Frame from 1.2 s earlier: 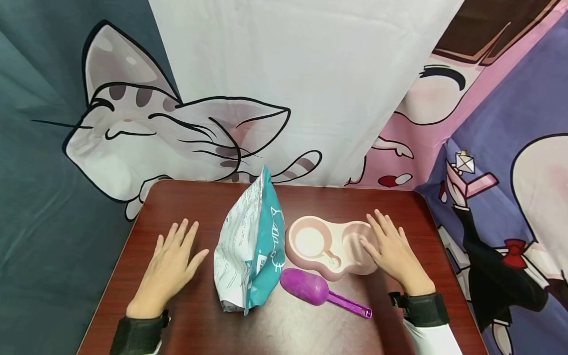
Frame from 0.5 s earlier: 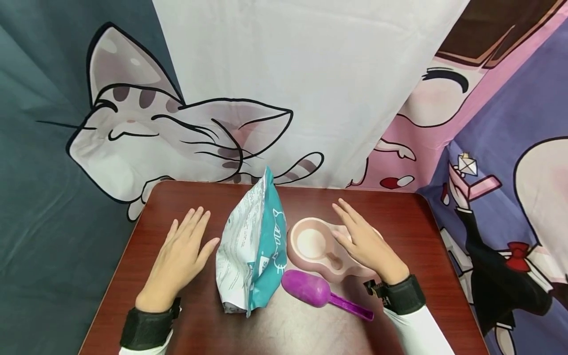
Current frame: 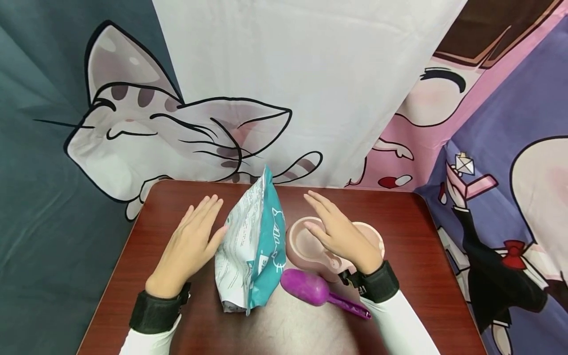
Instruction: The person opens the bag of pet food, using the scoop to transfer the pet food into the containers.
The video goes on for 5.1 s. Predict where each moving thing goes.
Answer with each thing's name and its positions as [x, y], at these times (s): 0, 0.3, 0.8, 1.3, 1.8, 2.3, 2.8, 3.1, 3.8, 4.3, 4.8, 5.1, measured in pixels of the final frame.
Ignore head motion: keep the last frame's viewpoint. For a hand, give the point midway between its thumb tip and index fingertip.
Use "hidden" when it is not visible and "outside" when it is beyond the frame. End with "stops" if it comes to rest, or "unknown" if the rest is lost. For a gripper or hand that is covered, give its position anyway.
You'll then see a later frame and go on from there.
left hand: [218, 216] [229, 208] [248, 192] [254, 179] [258, 179] [255, 182] stops
right hand: [299, 210] [287, 203] [267, 199] [260, 197] [259, 192] [261, 184] [260, 182] [261, 182] [260, 181] [263, 182] stops

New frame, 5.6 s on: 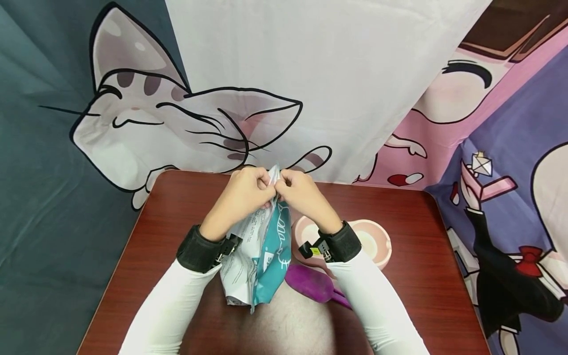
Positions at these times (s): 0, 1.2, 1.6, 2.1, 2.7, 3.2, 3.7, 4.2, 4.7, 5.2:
left hand: [263, 189] [257, 202] [249, 202] [246, 198] [238, 194] [237, 187] [247, 194] [240, 200] [232, 198] [219, 194]
right hand: [274, 189] [272, 202] [282, 205] [288, 205] [296, 203] [300, 200] [279, 201] [278, 205] [289, 204] [297, 205]

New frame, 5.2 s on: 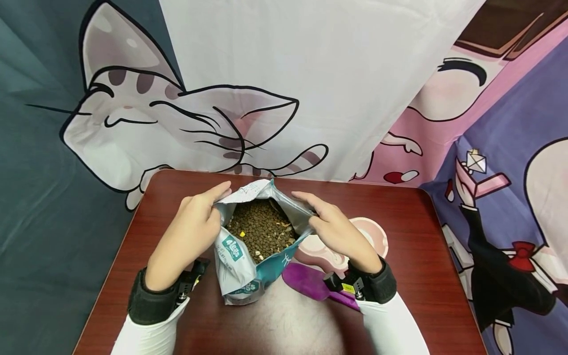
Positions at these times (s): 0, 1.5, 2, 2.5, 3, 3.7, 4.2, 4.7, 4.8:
teal and white pet food bag: [257, 242] [257, 240] [248, 231] [225, 209] [228, 217] stops
left hand: [215, 194] [221, 196] [223, 177] [226, 167] [246, 187] [243, 185] [239, 182] stops
right hand: [294, 204] [285, 225] [280, 224] [249, 224] [268, 239] [291, 244] [333, 288] [332, 295] [332, 295]

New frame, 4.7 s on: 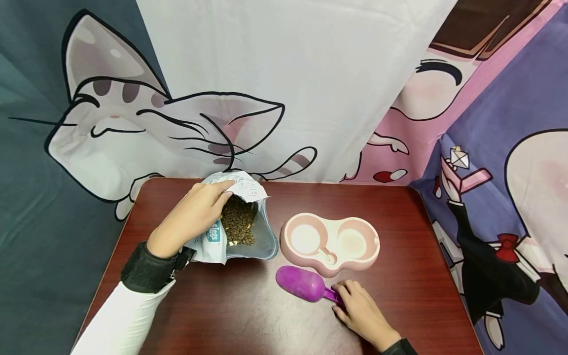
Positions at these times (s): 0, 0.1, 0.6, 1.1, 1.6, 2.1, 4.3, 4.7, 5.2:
purple plastic scoop: [311, 288] [311, 287] [311, 286] [307, 283] [310, 266] [312, 251] [265, 233] [260, 232] [254, 231]
right hand: [326, 296] [325, 296] [325, 294] [320, 291] [321, 280] [323, 268] [287, 246] [277, 240] [266, 239]

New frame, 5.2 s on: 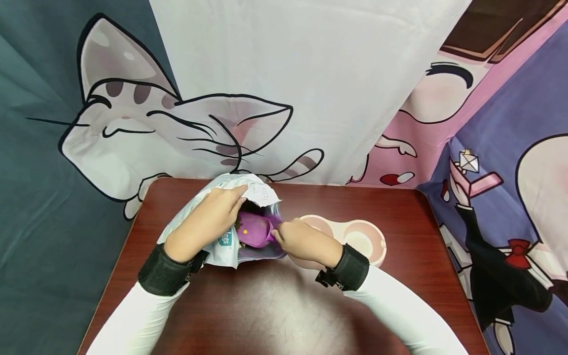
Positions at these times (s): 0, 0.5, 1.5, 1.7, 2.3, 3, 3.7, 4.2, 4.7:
purple plastic scoop: [263, 232] [258, 231] [265, 230] [268, 231] [268, 234] [276, 238] [331, 236] [339, 246] [337, 243]
scoopful of brown kibble: hidden [240, 226] [241, 220] [242, 218] [254, 227] [265, 233] [318, 231] [329, 244] [326, 240]
right hand: [273, 240] [266, 237] [278, 240] [280, 243] [281, 249] [294, 254] [346, 260] [356, 260] [352, 249]

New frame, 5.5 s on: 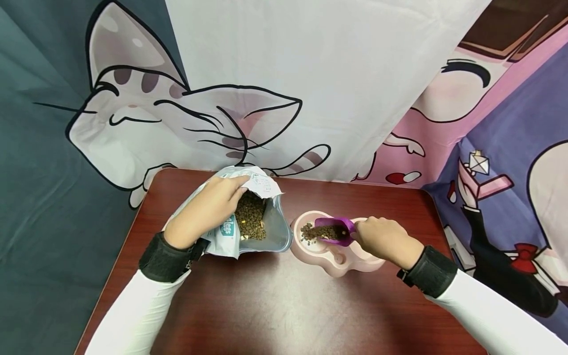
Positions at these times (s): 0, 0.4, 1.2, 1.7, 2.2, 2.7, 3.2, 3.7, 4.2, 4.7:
purple plastic scoop: [342, 232] [343, 228] [335, 224] [318, 234] [294, 240] [284, 234] [271, 235] [266, 234] [262, 237] [261, 239]
left hand: [243, 183] [243, 182] [244, 185] [245, 187] [246, 191] [247, 189] [249, 192] [250, 194] [255, 201] [257, 204]
right hand: [352, 239] [354, 236] [348, 235] [340, 248] [310, 248] [297, 247] [286, 243] [277, 243] [270, 248] [269, 251]

